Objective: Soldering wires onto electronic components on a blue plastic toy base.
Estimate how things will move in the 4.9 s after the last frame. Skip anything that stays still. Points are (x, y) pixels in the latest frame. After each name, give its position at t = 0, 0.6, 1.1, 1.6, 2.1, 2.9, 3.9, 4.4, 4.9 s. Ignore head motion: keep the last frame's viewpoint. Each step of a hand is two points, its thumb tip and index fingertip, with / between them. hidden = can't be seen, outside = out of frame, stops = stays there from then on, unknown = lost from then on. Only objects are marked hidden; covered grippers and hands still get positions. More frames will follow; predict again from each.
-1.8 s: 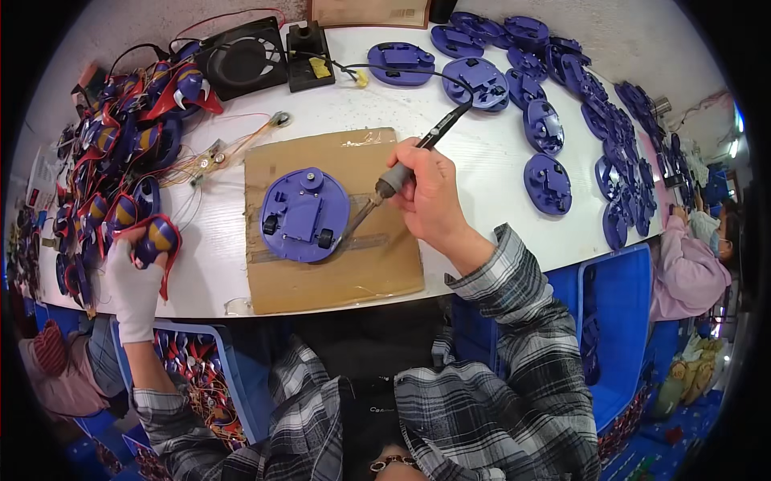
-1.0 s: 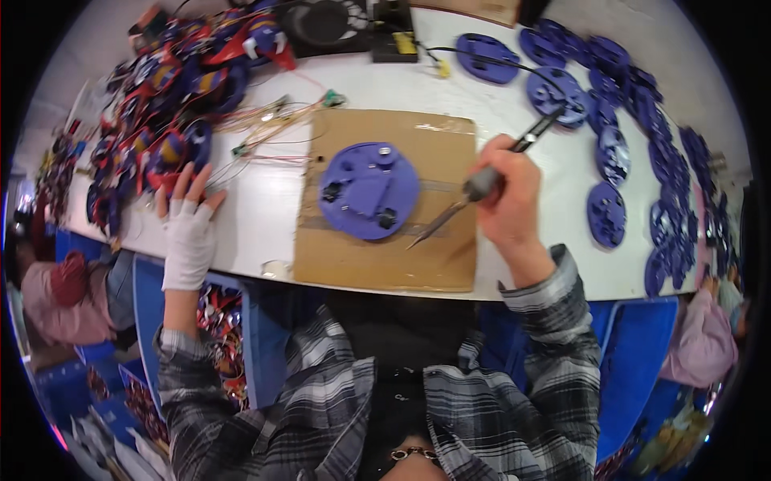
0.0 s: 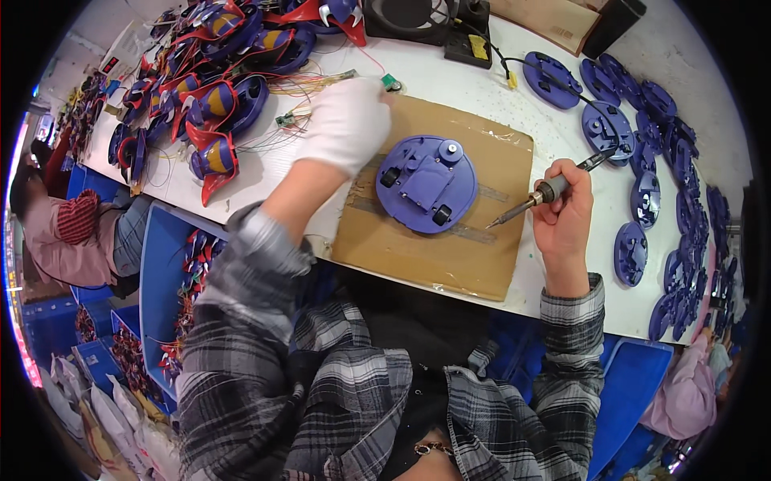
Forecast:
soldering iron: (555, 188) (548, 189) (546, 175) (567, 175) (576, 179) (508, 180) (497, 179) stops
thin black wire: hidden (469, 92) (471, 213) (499, 169) (403, 127) (317, 165) stops
left hand: (381, 99)/(363, 102) (463, 24)/(477, 74) (313, 102)/(369, 162) (467, 177)/(500, 143) (495, 157)/(493, 152) (375, 212)/(369, 206) (386, 212)/(384, 214) stops
right hand: (571, 158)/(558, 174) (562, 166)/(549, 179) (562, 155)/(546, 167) (585, 150)/(571, 161) (590, 154)/(576, 165) (535, 159)/(515, 165) (526, 158)/(502, 165) (531, 158)/(508, 163) (526, 159)/(502, 166)

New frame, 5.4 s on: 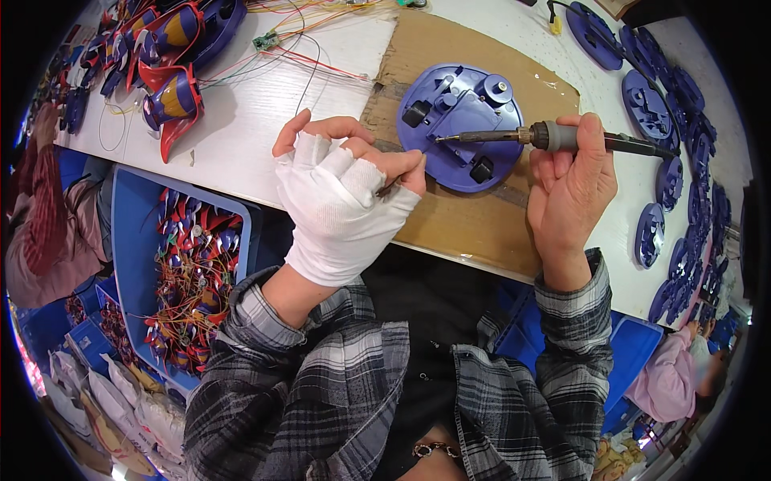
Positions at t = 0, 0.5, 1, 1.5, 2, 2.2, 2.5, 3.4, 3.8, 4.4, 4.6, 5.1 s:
soldering iron: (554, 136) (565, 131) (578, 138) (589, 145) (601, 150) (601, 141) (595, 129) (582, 124) stops
thin black wire: (307, 87) (307, 73) (387, 46) (477, 33) stops
thin red wire: hidden hidden hidden hidden outside outside (569, 113) (484, 123) (471, 130) (464, 130) stops
left hand: (407, 160)/(410, 163) (407, 157)/(408, 154) outside outside (210, 11)/(247, 2) outside (515, 127)/(526, 107) (459, 134)/(463, 130) (472, 130)/(477, 126) stops

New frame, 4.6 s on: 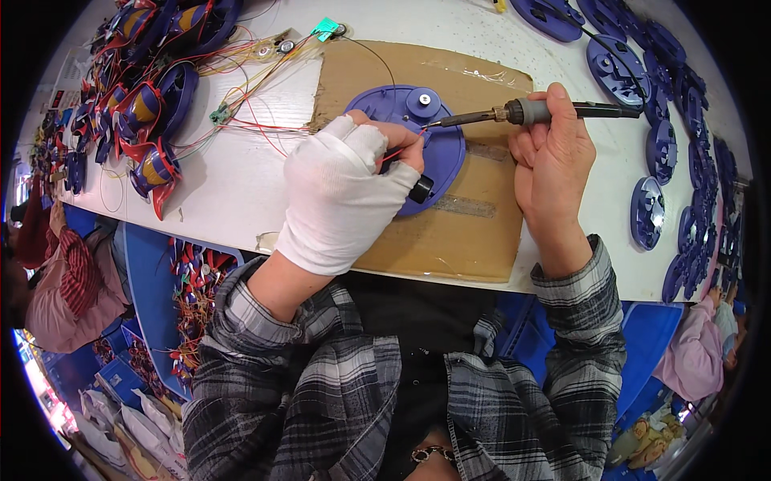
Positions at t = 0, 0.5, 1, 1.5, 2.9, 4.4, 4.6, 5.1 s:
soldering iron: (530, 112) (534, 113) (535, 112) (555, 115) (564, 112) (559, 113) stops
blue plastic toy base: (412, 144) (412, 144) (412, 144) (412, 144) (301, 118) (116, 75) (119, 65) (109, 73)
red and purple wired toy shell: (154, 170) (154, 170) (154, 170) (154, 170) (260, 111) (106, 71) (109, 61) (100, 69)
thin black wire: (381, 57) (381, 57) (381, 57) (381, 57) (343, 50) (239, 116) stops
left hand: (409, 148)/(405, 142) (410, 148)/(406, 142) (411, 148)/(406, 143) (413, 166)/(396, 108) (322, 151)/(246, 77) (155, 64)/(90, 72) (158, 56)/(94, 56) (174, 80)/(110, 61)
right hand: (561, 90)/(535, 97) (565, 91)/(538, 99) (565, 93)/(538, 98) (584, 96)/(559, 106) (593, 96)/(574, 102) (579, 95)/(565, 103) stops

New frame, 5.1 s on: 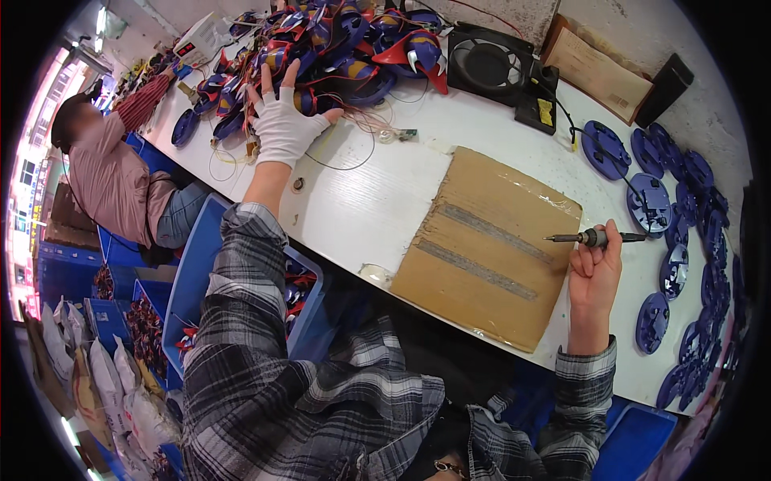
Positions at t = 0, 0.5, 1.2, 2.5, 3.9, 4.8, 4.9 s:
soldering iron: (596, 238) (568, 206) (526, 165) (576, 194) (604, 215) (611, 221) (614, 221)
blue plastic toy base: hidden (677, 386) (677, 386) (631, 377) (489, 253) stops
blue plastic toy base: hidden hidden (699, 374) (662, 359) stops
blue plastic toy base: hidden hidden (700, 326) (664, 309) stops
left hand: (337, 112)/(294, 61) (677, 310)/(709, 255) (684, 384)/(708, 366) (610, 394)/(654, 360) (471, 289)/(471, 209) (222, 238)/(216, 240) (194, 287)/(192, 291)
right hand: (613, 223)/(602, 230) (573, 212)/(572, 196) (573, 199)/(562, 185) (579, 189)/(563, 189) (615, 202)/(605, 209) (624, 209)/(616, 220) (629, 211)/(623, 230)

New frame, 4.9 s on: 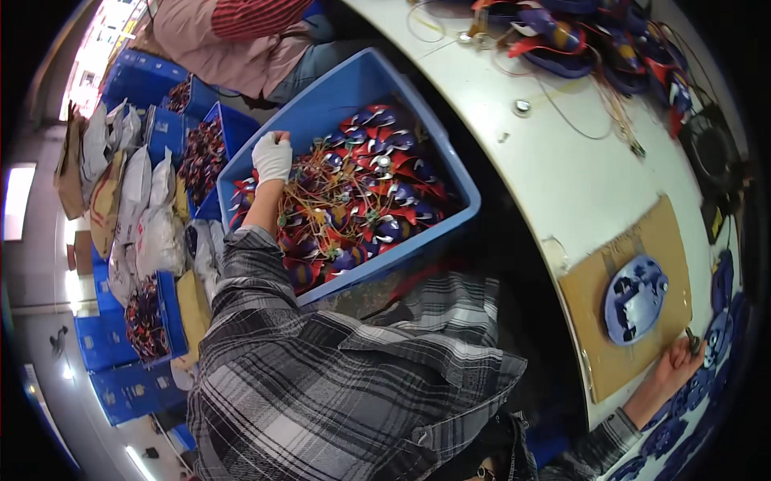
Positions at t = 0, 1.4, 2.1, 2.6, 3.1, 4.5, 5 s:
soldering iron: (693, 342) (695, 337) (689, 332) (692, 348) (682, 347) (666, 336) (664, 339)
red and purple wired toy shell: hidden (189, 131) hidden (532, 59) (513, 73) stops
thin black wire: hidden hidden hidden (549, 189) (524, 159) (561, 209) (562, 212)
left hand: (292, 130)/(287, 133) (188, 153)/(162, 127) unknown
right hand: (704, 344)/(693, 354) (705, 333)/(692, 343) (701, 332)/(692, 336) (705, 345)/(699, 345) (701, 346)/(692, 342) (690, 336)/(677, 329) (689, 338)/(675, 332)

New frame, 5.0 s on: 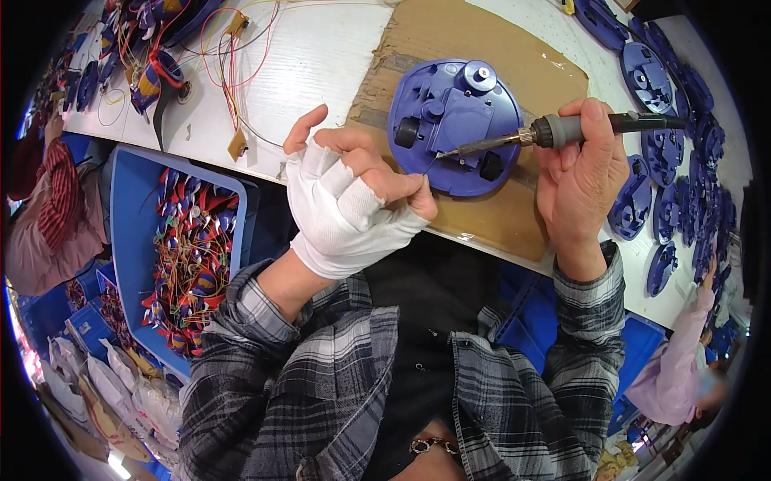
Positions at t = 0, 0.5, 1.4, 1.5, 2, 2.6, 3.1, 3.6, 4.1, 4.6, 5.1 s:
soldering iron: (559, 131) (560, 128) (560, 128) (561, 127) (578, 128) (592, 122) (594, 122) (584, 104) stops
thin black wire: (265, 139) (266, 141) (261, 142) (260, 142) (257, 143) (272, 120) stops
thin red wire: hidden hidden hidden hidden (259, 46) outside outside (474, 86) (471, 102) stops
right hand: (598, 102)/(570, 111) (599, 102)/(569, 107) (599, 102)/(570, 105) (601, 101)/(570, 104) (615, 108)/(587, 111) (623, 104)/(599, 110) (620, 107)/(600, 107) (613, 95)/(588, 98) stops

